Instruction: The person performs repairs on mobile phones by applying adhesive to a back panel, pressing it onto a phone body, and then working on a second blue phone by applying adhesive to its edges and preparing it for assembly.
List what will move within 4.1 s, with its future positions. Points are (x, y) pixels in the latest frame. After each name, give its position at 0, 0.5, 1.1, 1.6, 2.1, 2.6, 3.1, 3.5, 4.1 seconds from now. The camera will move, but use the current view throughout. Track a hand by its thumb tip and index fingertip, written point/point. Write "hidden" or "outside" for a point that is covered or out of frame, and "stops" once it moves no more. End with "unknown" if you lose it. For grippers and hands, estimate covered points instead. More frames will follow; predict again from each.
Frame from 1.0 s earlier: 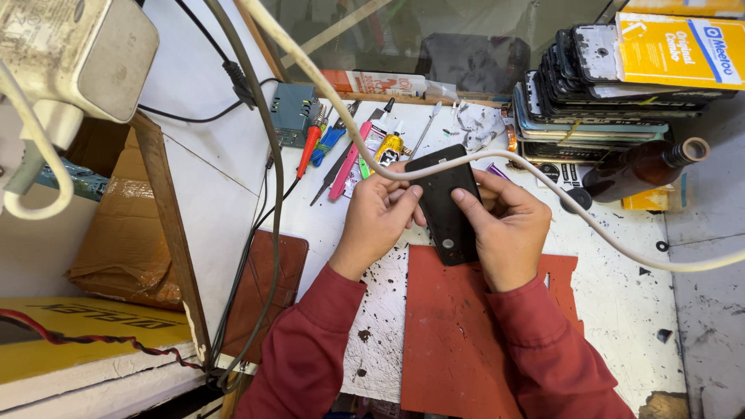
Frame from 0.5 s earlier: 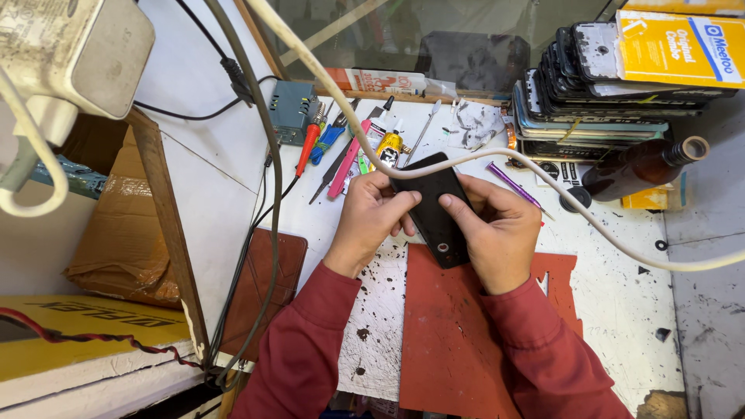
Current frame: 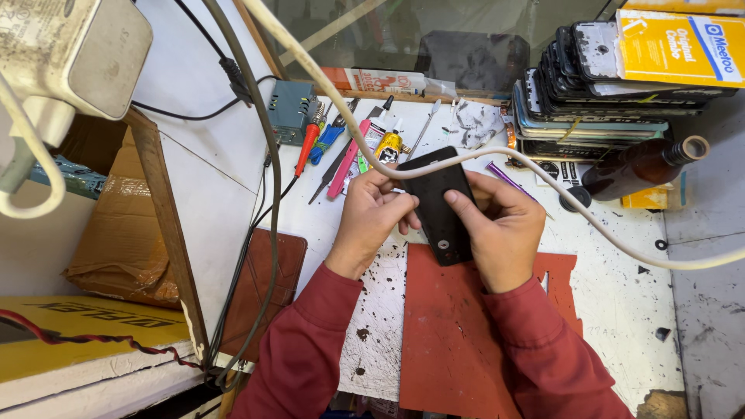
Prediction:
blue phone back panel with black inner side: (442, 205) (465, 193) (456, 209) (394, 182) (388, 169) (416, 183) (434, 176) (443, 194) (450, 185)
left hand: (414, 197)/(415, 186) (395, 171)/(402, 165) (413, 181)/(392, 140) (361, 170)/(355, 171) (347, 154)/(346, 151) (369, 152)/(370, 161) (408, 162)/(362, 121) (461, 227)/(447, 156) (449, 212)/(419, 141)
right hand: (450, 195)/(460, 172) (479, 181)/(489, 162) (475, 182)/(483, 167) (504, 156)/(454, 177) (449, 184)/(444, 181) (463, 190)/(457, 177) (476, 181)/(472, 165) (481, 177)/(476, 165) (462, 184)/(467, 170)

